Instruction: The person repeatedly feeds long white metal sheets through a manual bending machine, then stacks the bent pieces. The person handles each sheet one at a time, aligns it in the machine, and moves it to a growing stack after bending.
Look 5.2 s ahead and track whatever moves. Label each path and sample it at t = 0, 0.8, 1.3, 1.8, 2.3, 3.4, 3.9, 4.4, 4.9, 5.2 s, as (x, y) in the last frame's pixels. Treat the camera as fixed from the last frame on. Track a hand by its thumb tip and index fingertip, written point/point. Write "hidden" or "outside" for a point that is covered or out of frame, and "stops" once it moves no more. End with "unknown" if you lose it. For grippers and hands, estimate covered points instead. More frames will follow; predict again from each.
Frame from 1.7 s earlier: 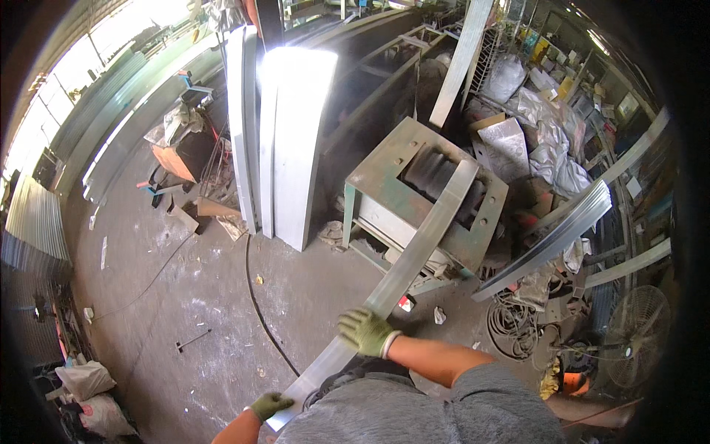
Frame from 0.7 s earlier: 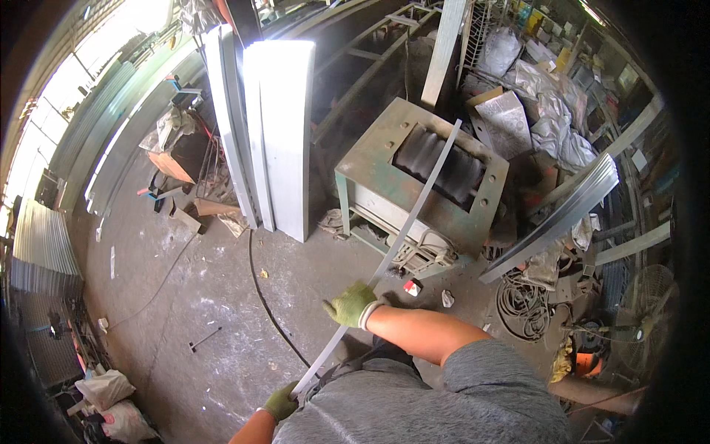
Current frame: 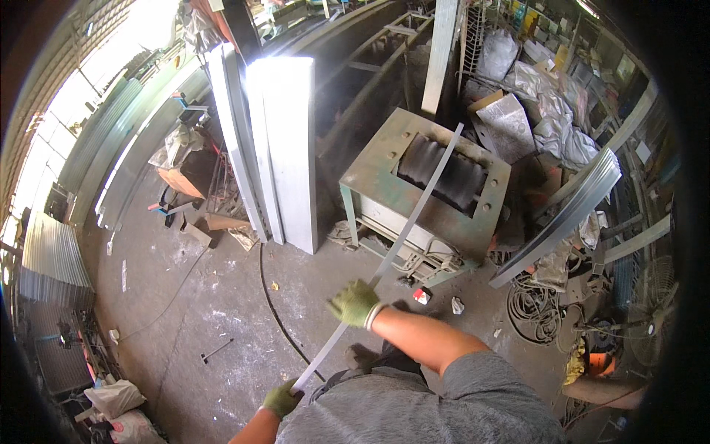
long silver-white metal strip: (384, 266) (457, 136) (457, 140) (412, 239) (385, 286) (415, 239) (392, 283) (376, 306) (399, 252) (426, 199)
left hand: (302, 394)/(299, 382) (415, 205)/(409, 207) (409, 224)/(404, 224) (328, 370)/(325, 363) (294, 413)/(293, 403) (348, 335)/(342, 343) (313, 381)/(312, 384) (280, 416)/(282, 417) (325, 364)/(313, 363) (378, 282)/(365, 285)
right hand: (329, 304)/(343, 303) (472, 330)/(472, 331) (474, 304)/(476, 301) (439, 263)/(445, 251) (368, 311)/(373, 294) (411, 202)/(415, 200) (378, 261)/(382, 253) (338, 323)/(344, 311) (382, 241)/(390, 224) (402, 233)/(408, 216)

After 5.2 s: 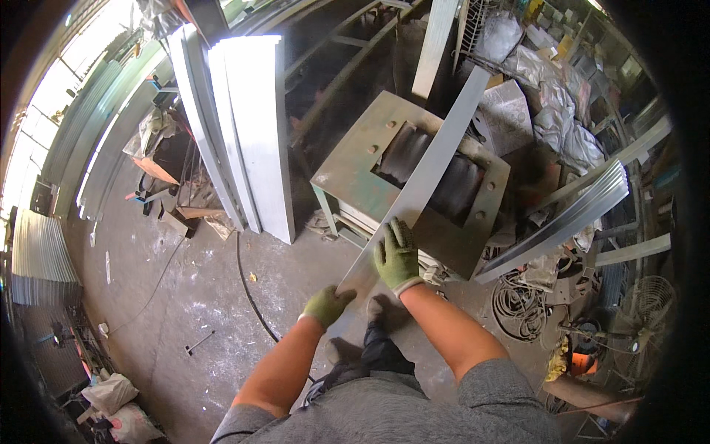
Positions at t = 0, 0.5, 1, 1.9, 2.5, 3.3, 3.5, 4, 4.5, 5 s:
long silver-white metal strip: (410, 203) (451, 133) (441, 153) (429, 188) (434, 172) (433, 179) (422, 201) (377, 282) (332, 313) (359, 301)
left hand: (353, 294)/(340, 294) (418, 193)/(400, 200) (392, 254)/(372, 259) (399, 267)/(394, 262) (383, 273)/(369, 270) (378, 284)/(358, 290) (359, 313)/(341, 314) (310, 381)/(301, 380) (259, 410)/(253, 408) (222, 371)/(217, 370)
right hand: (381, 243)/(388, 224) (420, 236)/(426, 222) (411, 193)/(415, 183) (408, 202)/(416, 186) (395, 211)/(403, 196) (407, 184)/(410, 171) (389, 214)/(391, 201) (331, 309)/(335, 301) (325, 325)/(331, 309) (370, 303)/(356, 277)

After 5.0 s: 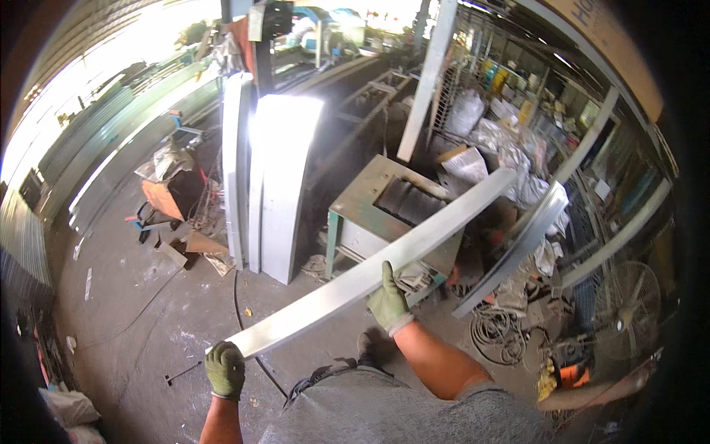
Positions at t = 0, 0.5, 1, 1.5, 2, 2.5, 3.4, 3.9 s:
long silver-white metal strip: (377, 270) (419, 213) (327, 268) (371, 283) (395, 246) (385, 269) (380, 273) (392, 255)
left hand: (238, 356)/(236, 351) (287, 338)/(282, 316) (215, 295)/(187, 267) (265, 389)/(255, 377) (339, 336)/(330, 339) (324, 374)/(318, 372) (314, 371)/(306, 369) (323, 361)/(316, 361)
right hand: (386, 268)/(370, 262) (386, 250)/(387, 246) (366, 280)/(362, 267) (365, 293)/(353, 291) (401, 241)/(398, 237) (387, 269)/(380, 266) (382, 274)/(376, 268) (388, 266)/(377, 258)

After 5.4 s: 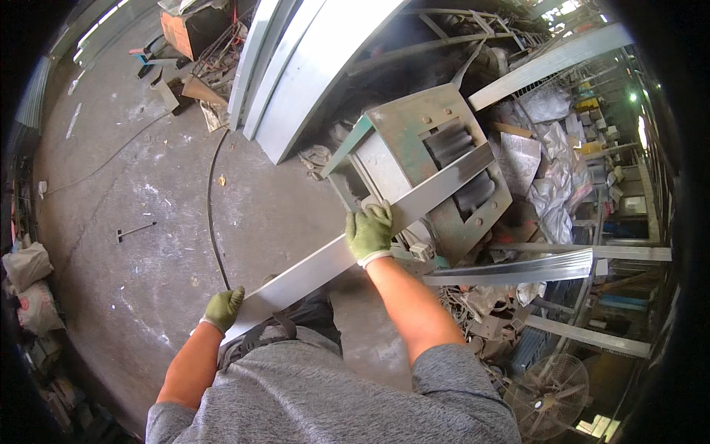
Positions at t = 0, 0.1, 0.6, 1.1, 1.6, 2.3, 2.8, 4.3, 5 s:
long silver-white metal strip: (361, 240) (353, 244) (341, 248) (404, 215) (339, 254) (412, 203) (398, 206) (415, 201) (416, 199)
left hand: (242, 290)/(236, 304) (232, 295)/(227, 309) (212, 307)/(208, 319) (300, 268)/(287, 276) (221, 314)/(217, 320) (293, 284)/(286, 270) (271, 305)/(278, 286) (294, 287)/(286, 280) (323, 254)/(310, 261)
right hand: (349, 215)/(357, 221) (337, 223)/(344, 229) (309, 243)/(317, 246) (403, 184)/(406, 191) (314, 242)/(321, 246) (375, 200)/(382, 213) (348, 207)/(357, 219) (366, 197)/(374, 208) (394, 178)/(398, 190)

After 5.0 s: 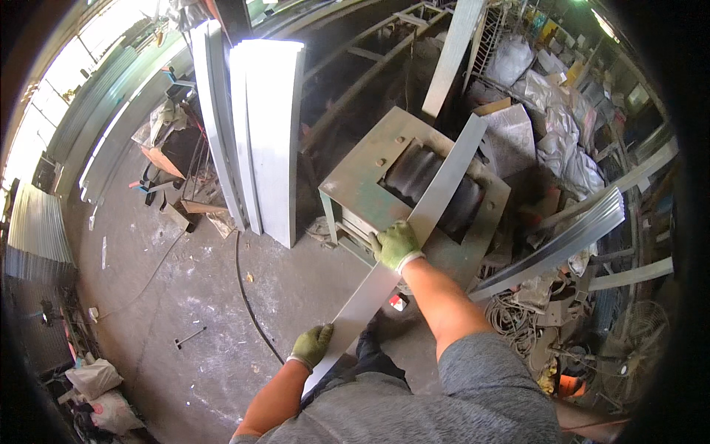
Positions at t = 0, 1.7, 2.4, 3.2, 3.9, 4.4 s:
long silver-white metal strip: (402, 244) (385, 276) (355, 266) (377, 248) (358, 231) (275, 144)
left hand: (331, 326)/(328, 333) (300, 348)/(303, 356) (264, 377)/(264, 376) (291, 355)/(266, 332) (332, 307)/(291, 265) (254, 212)/(229, 186)
right hand: (371, 234)/(383, 242) (349, 269)/(364, 276) (351, 294)/(367, 276) (350, 280)/(345, 277) (346, 251)/(344, 254) (327, 215)/(323, 219)

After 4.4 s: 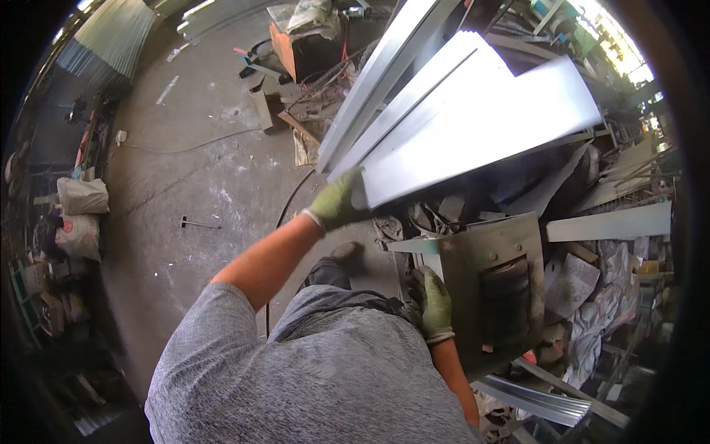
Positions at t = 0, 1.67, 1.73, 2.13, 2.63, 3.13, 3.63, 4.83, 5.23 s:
long silver-white metal strip: (427, 155) (415, 102) (416, 102) (416, 102) (414, 103) (409, 103) (394, 109) stops
left hand: (368, 211)/(363, 167) (390, 141)/(380, 116) (390, 140)/(380, 117) (389, 142)/(378, 119) (389, 141)/(379, 116) (387, 141)/(375, 111) (314, 233)/(307, 221) (349, 282)/(343, 265) (308, 324)/(298, 301)
right hand: (429, 275)/(420, 267) (401, 305)/(401, 310) (401, 304)/(402, 309) (399, 298)/(400, 303) (397, 300)/(401, 304) (390, 316)/(393, 320) (388, 321)/(389, 322) (453, 399)/(455, 406) (529, 397)/(528, 412)

